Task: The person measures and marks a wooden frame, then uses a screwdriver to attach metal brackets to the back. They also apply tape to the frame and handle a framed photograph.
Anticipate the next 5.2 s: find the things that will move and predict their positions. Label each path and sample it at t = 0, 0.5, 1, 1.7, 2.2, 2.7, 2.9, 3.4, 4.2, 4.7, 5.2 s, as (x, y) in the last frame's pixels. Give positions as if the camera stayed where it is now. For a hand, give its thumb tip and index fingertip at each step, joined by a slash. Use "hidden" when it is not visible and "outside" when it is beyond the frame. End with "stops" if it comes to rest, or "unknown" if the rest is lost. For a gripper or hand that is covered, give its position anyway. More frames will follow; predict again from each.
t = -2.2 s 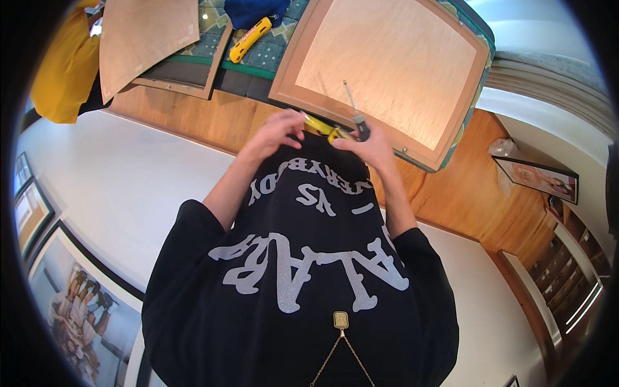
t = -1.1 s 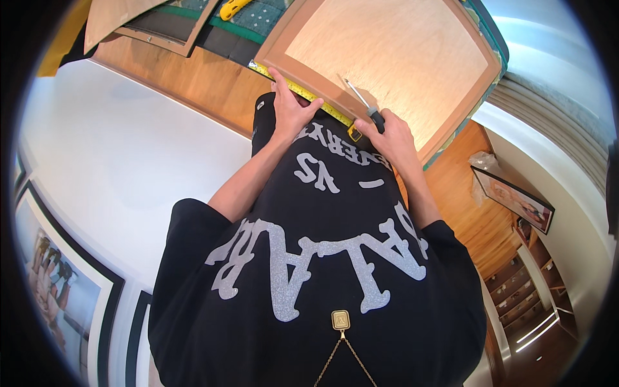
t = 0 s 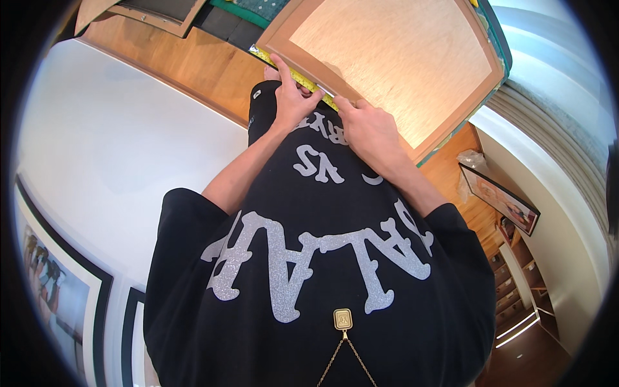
yellow and black tape measure: (336, 105) (308, 86) (361, 130) (463, 39) outside outside outside outside outside outside outside
black and grey screwdriver: (332, 94) (352, 103) (369, 111) (456, 35) (475, 5) (475, 2) (474, 2) outside outside outside outside
left hand: (320, 90)/(268, 58) (323, 91)/(270, 58) (318, 89)/(265, 56) (411, 9)/outside outside outside outside stops
right hand: (344, 117)/(342, 102) (328, 120)/(332, 115) (347, 130)/(371, 114) (433, 46)/(450, 41) (463, 12)/(474, 9) (466, 12)/(475, 8) (465, 10)/(476, 7) (467, 2)/outside outside (468, 3)/outside outside

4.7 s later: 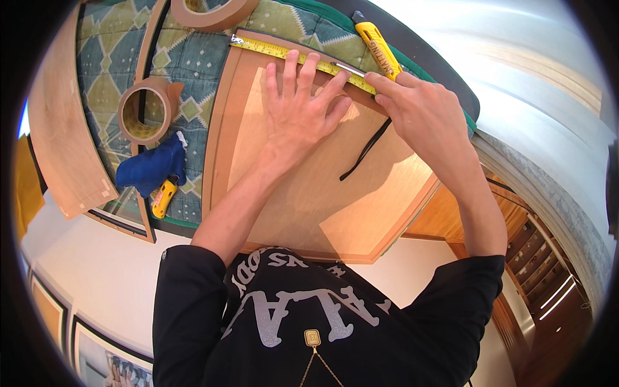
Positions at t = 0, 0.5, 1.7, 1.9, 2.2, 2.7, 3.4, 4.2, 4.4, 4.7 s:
yellow and black tape measure: (369, 88) (323, 70) (398, 164) (391, 163) (377, 158) stops
black and grey screwdriver: (360, 74) (348, 70) (468, 144) (470, 143) (471, 147) (458, 147) (455, 124) (464, 137) (468, 135) (472, 135)
left hand: (344, 100)/(342, 75) (345, 102)/(345, 75) (385, 144)/(388, 124) (408, 123)/(405, 107) (421, 148)/(421, 128) (417, 164)/(426, 135) (434, 112)/(440, 104) (442, 124)/(454, 118) (454, 135)/(467, 132) (462, 136)/(470, 115)
right hand: (386, 99)/(373, 76) (385, 101)/(381, 102) (468, 155)/(473, 141) (470, 155)/(474, 141) (470, 158)/(474, 145) (459, 158)/(461, 145) (470, 127)/(469, 126) (482, 145)/(488, 136) (482, 157)/(495, 130) (479, 128)/(489, 117)

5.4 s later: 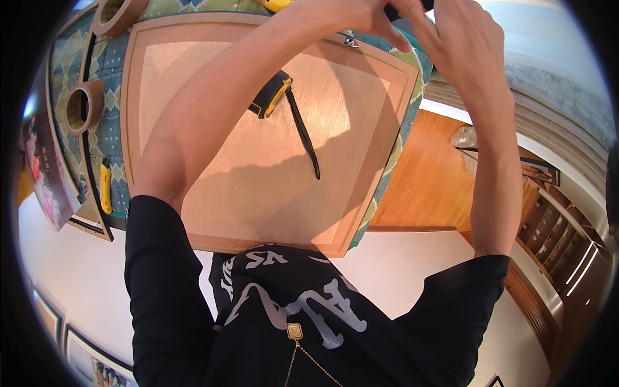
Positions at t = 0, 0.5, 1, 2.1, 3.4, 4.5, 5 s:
black and grey screwdriver: (395, 11) (390, 21) (407, 25) (457, 89) (371, 25) outside outside
small metal hanging bracket: (351, 42) (351, 42) (351, 42) (355, 44) hidden (209, 15) (208, 16)
left hand: (390, 47)/(387, 24) (385, 54)/(391, 35) (383, 46)/(384, 28) (341, 43)/(343, 36) (206, 17)/(202, 15) (214, 24)/(216, 12) (214, 24)/(215, 16)
right hand: (411, 10)/(429, 6) (404, 16)/(420, 21) (406, 19)/(416, 14) (474, 124)/(493, 136) (329, 49)/(344, 37) (225, 18)/(234, 9) (222, 21)/(231, 14)

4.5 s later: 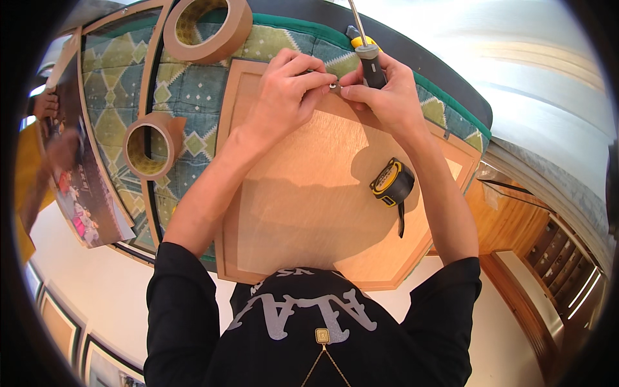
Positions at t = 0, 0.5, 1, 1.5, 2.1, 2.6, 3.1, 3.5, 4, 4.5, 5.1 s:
black and grey screwdriver: (368, 54) (358, 56) (356, 55) (361, 46) (410, 102) (398, 113) (398, 109) (389, 88) (369, 75) (366, 74) (362, 76)
left hand: (324, 88)/(331, 77) (325, 89)/(329, 81) (326, 88)/(329, 82) (336, 92)/(333, 83) (333, 86)/(333, 83) (330, 86)/(333, 82) (332, 87)/(333, 82) stops
right hand: (344, 90)/(350, 79) (339, 91)/(345, 83) (340, 90)/(348, 83) (340, 88)/(356, 75) (422, 135)/(429, 104) (418, 142)/(422, 117) (421, 138)/(423, 112) (421, 107)/(414, 69) (382, 84)/(427, 35) (381, 74)/(452, 46) (363, 81)/(440, 55)

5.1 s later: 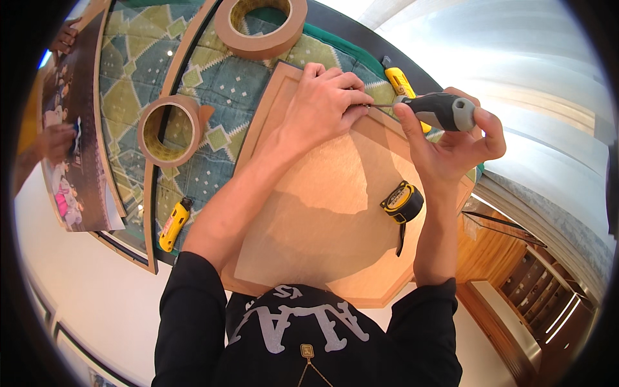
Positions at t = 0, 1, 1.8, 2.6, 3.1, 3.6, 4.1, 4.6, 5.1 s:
black and grey screwdriver: (407, 105) (409, 115) (410, 103) (402, 108) (402, 106) (413, 111) (410, 115) (418, 126) (422, 132)
right hand: (402, 109)/(475, 102) (400, 115)/(471, 121) (406, 106)/(474, 101) (398, 110)/(469, 106) (395, 112)/(469, 99) (404, 117)/(478, 122) (403, 125)/(481, 131) (447, 156)/(417, 129) (431, 140)/(425, 126)

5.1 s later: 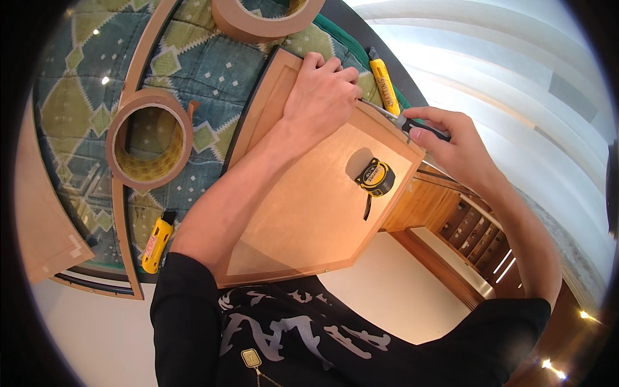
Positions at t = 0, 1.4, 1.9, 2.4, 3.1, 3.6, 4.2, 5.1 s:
black and grey screwdriver: (405, 124) (406, 120) (406, 118) (404, 116) (406, 116) (405, 114) (407, 110) (401, 102)
left hand: (351, 97)/(350, 95) (350, 96)/(348, 97) (350, 97)/(349, 95) (350, 97)/(351, 94) (349, 93)/(346, 97) (350, 96)/(349, 96) (350, 97)/(350, 94) (344, 90)/(346, 81)
right hand: (415, 133)/(407, 118) (422, 126)/(415, 120) (417, 131)/(418, 117) (434, 138)/(410, 113) (421, 116)/(411, 119) (428, 134)/(420, 109) (427, 135)/(425, 111) (411, 105)/(412, 112)

